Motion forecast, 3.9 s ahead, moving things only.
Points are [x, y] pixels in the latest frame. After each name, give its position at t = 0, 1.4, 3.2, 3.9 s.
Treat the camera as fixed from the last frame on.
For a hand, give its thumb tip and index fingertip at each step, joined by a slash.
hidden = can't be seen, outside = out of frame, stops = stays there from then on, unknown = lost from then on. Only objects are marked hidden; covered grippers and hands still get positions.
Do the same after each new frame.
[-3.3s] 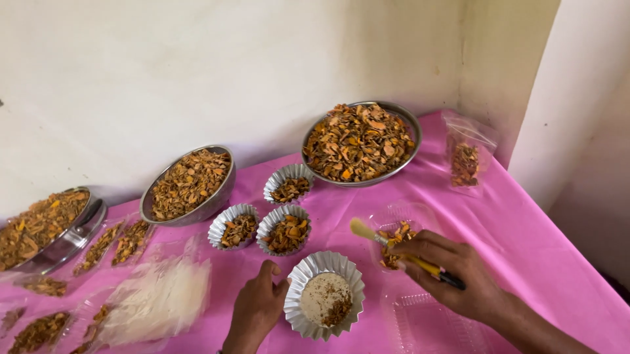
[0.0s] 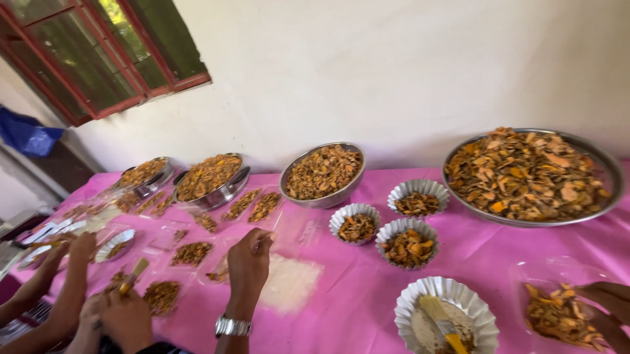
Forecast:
small clear zip bag: [270, 232] hidden [534, 326] [526, 331]
left hand: [273, 237]/[276, 237] [551, 318]/[500, 328] [540, 344]/[576, 299] outside/[573, 292]
right hand: [594, 316]/[580, 287] [556, 333]/[549, 311] [555, 347]/[551, 330] outside/[536, 353]

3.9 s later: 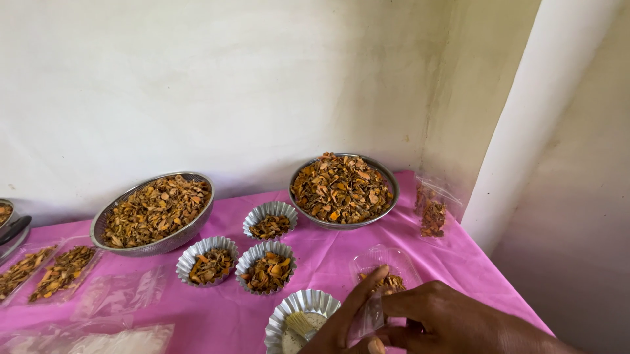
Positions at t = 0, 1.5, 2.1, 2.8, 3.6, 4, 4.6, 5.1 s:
small clear zip bag: [368, 317] [376, 330] [379, 302] [355, 290] [341, 279] [315, 258] [338, 264] [342, 268]
left hand: outside/[389, 272] outside/[401, 295] [415, 325]/[419, 285] [381, 324]/[370, 249] [359, 293]/[350, 250] [339, 272]/[330, 240] [352, 277]/[340, 243] [355, 285]/[349, 249]
right hand: [384, 336]/[377, 333] [388, 348]/[369, 345] [395, 327]/[372, 317] [371, 307]/[384, 308] [361, 283]/[351, 266] [397, 257]/[392, 248] [387, 288]/[384, 286] [396, 228]/[388, 226]

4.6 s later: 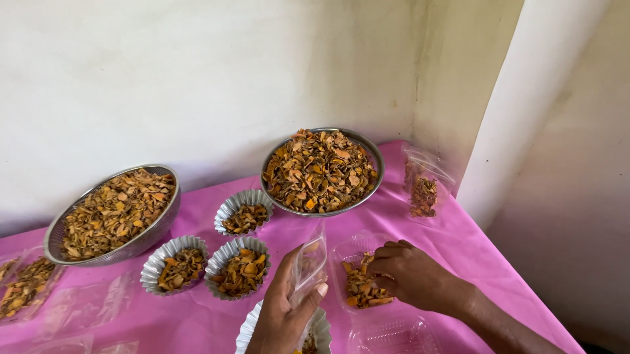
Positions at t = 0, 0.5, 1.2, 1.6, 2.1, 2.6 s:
small clear zip bag: [309, 269] [315, 272] [328, 284] [328, 283] [326, 282] [329, 250]
dried orange-brown root slice: hidden [360, 230] [337, 262] [330, 267] hidden hidden
left hand: [324, 285]/[312, 243] [331, 291]/[324, 248] [346, 297]/[343, 256] [344, 297]/[345, 256] [342, 295]/[343, 256] [347, 260]/[344, 230]
right hand: [373, 283]/[370, 279] [369, 229]/[361, 225] [361, 246]/[339, 250] [364, 251]/[331, 254] [357, 248]/[332, 257] [360, 223]/[338, 210]

